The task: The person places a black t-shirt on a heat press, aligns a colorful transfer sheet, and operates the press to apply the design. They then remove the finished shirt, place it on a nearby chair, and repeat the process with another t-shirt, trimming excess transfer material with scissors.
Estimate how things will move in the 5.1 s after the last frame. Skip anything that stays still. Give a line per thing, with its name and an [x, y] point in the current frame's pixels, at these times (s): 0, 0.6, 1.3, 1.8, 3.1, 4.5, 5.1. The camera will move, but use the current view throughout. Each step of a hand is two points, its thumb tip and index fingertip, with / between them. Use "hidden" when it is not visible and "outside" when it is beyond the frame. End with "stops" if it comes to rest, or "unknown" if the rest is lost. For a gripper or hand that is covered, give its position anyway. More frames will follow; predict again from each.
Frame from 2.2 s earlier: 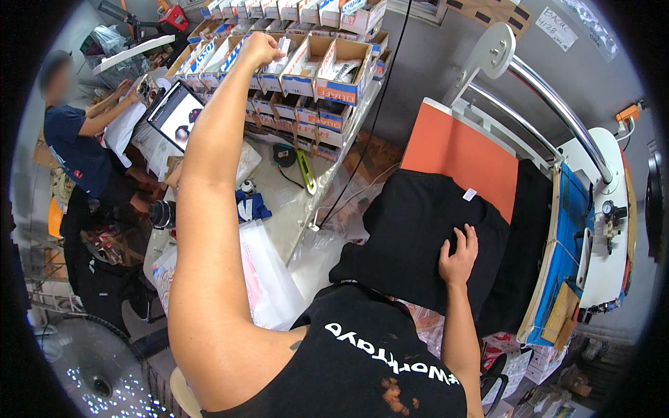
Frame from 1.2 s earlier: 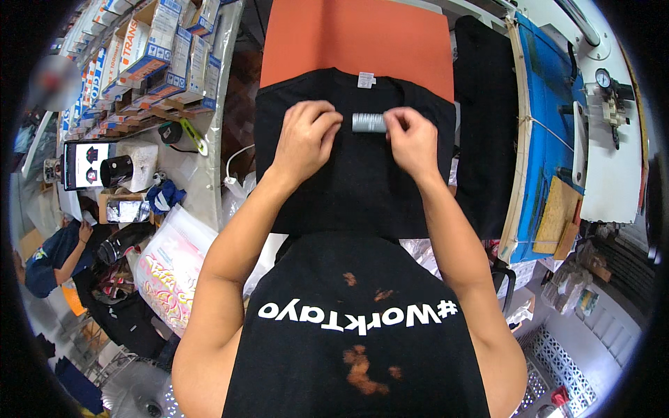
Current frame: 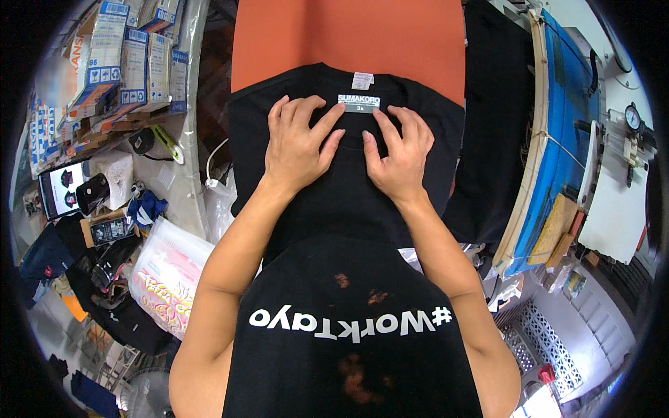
black t-shirt with colorful print: [493, 125] [493, 125] [493, 125] hidden [518, 139] outside [443, 393]
blue and white heat press head: [591, 157] [591, 157] [583, 139] [534, 152] [377, 151] stops
left hand: [338, 132]/[343, 106] [331, 115]/[342, 105] outside outside [446, 202]/[443, 195] outside [470, 345]/[473, 347]
right hand: [367, 136]/[377, 114] [453, 133]/[458, 131] [586, 205]/[581, 208] [521, 239]/[580, 273] [549, 200]/[536, 188] unknown

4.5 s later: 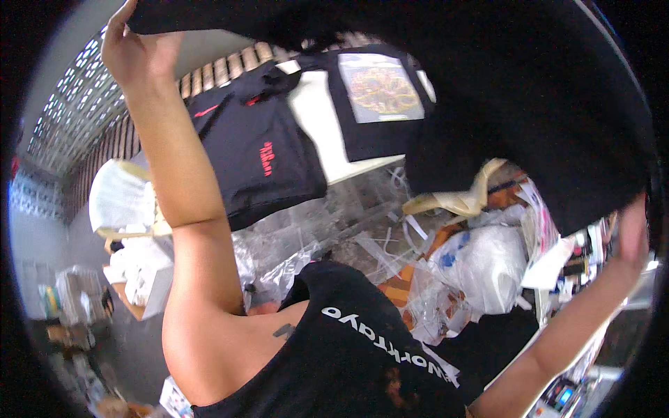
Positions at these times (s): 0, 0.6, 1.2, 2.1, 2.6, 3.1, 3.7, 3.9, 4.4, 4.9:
black t-shirt with colorful print: [491, 94] [226, 161] [235, 162] stops
left hand: [126, 16]/outside [166, 231]/[157, 229] [382, 253]/[385, 249] [424, 269]/[421, 265] [448, 266]/[447, 264] [454, 248]/[453, 248] [467, 291]/[463, 290] [465, 289]/[460, 286] [461, 291]/[457, 287] [457, 290]/[453, 285]

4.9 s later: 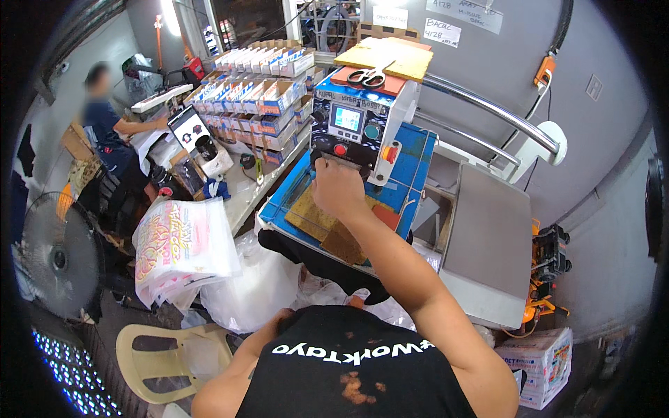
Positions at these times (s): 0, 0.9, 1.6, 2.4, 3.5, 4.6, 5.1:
small neck label transfer: hidden hidden [366, 182] [352, 187] hidden hidden hidden
plain black t-shirt: [319, 263] [319, 263] [319, 263] [319, 263] [319, 263] [345, 233] [338, 189]
blue and white heat press head: [353, 157] [365, 164] [486, 202] [511, 226] [510, 239] [524, 205] [524, 205]
left hand: [296, 323]/[294, 325] [289, 317]/[287, 319] [348, 164]/[349, 159] [341, 184]/[338, 182] [366, 147]/[366, 147] [287, 173]/[287, 167] [247, 111]/[252, 105]
right hand: [319, 179]/[324, 171] [330, 190]/[341, 174] [481, 240]/[495, 243] [517, 254]/[531, 254] [515, 249]/[528, 248] [427, 231]/[436, 229] [500, 207]/[498, 196]

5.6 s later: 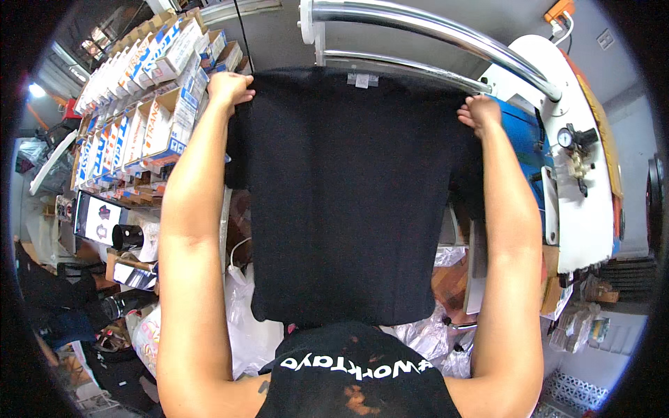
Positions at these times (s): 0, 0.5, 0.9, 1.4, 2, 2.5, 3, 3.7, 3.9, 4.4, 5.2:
plain black t-shirt: [345, 193] [347, 201] [347, 207] [348, 207] [341, 209] [342, 225] [347, 228] [347, 204] [345, 203] [347, 202] [357, 208]
left hand: [252, 78]/[249, 81] [281, 89]/[279, 80] [329, 109]/[324, 102] [252, 255]/[259, 242] [238, 264]/[241, 261] [239, 264]/[243, 263] [229, 261]/[237, 258] [224, 145]/[236, 145] [239, 136]/[252, 139] [248, 143]/[258, 143] [280, 247]/[286, 252]
right hand: [463, 97]/[464, 97] [411, 96]/[422, 88] [368, 114]/[381, 105] [437, 255]/[424, 247] [454, 271]/[447, 263] [452, 270]/[443, 267] [450, 273]/[438, 270] [463, 160]/[442, 153] [457, 153]/[450, 151] [460, 161]/[452, 161] [434, 253]/[424, 257]

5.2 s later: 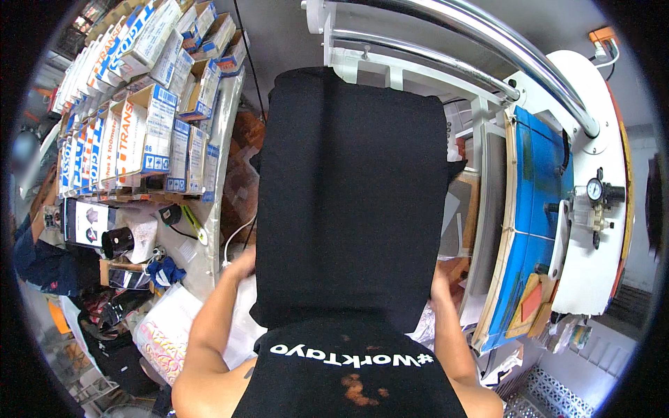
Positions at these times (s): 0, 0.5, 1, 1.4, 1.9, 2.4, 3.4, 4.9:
colorful flower transfer sheet: [162, 340] [162, 340] [162, 340] [179, 360] [144, 354] [183, 347] [327, 226] [318, 316]
black-handled scissors: hidden hidden hidden hidden hidden hidden [381, 310] [406, 269]
left hand: [272, 244]/[278, 247] [264, 269]/[259, 263] [223, 360]/[217, 352] [226, 363]/[223, 358] [146, 400]/[146, 397] [125, 351]/[118, 321] [347, 256]/[352, 231] [333, 342]/[341, 347]
right hand: [432, 259]/[421, 259] [454, 254]/[458, 255] [590, 206]/[595, 198] [592, 209]/[597, 200] [598, 221]/[604, 208] [612, 257]/[621, 244] [377, 319]/[375, 305] [400, 272]/[400, 267]

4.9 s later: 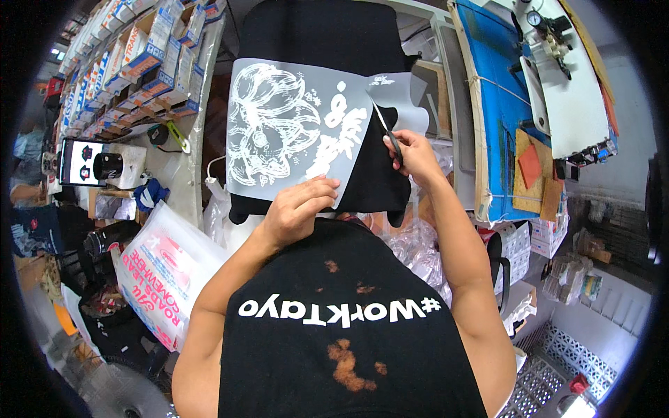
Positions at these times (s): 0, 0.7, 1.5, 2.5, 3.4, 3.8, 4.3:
colorful flower transfer sheet: [293, 127] [255, 157] [174, 277] [163, 258] stops
black-handled scissors: [390, 138] [343, 133] [359, 68] [384, 205] [367, 205] [370, 192] [374, 176]
transfer film strip with small logo: [402, 99] [371, 83] [358, 69] [302, 115] [305, 145] stops
left hand: [318, 200]/[328, 200] [301, 211]/[304, 210] [185, 352]/[187, 356] [330, 155]/[339, 138] [348, 164]/[356, 159] [349, 165]/[356, 161] [343, 171]/[350, 165]
right hand: [383, 137]/[384, 140] [334, 121]/[332, 121] [358, 87]/[366, 64] [377, 217]/[379, 202] [360, 209]/[360, 200] [363, 193]/[362, 186] [367, 181]/[367, 175]

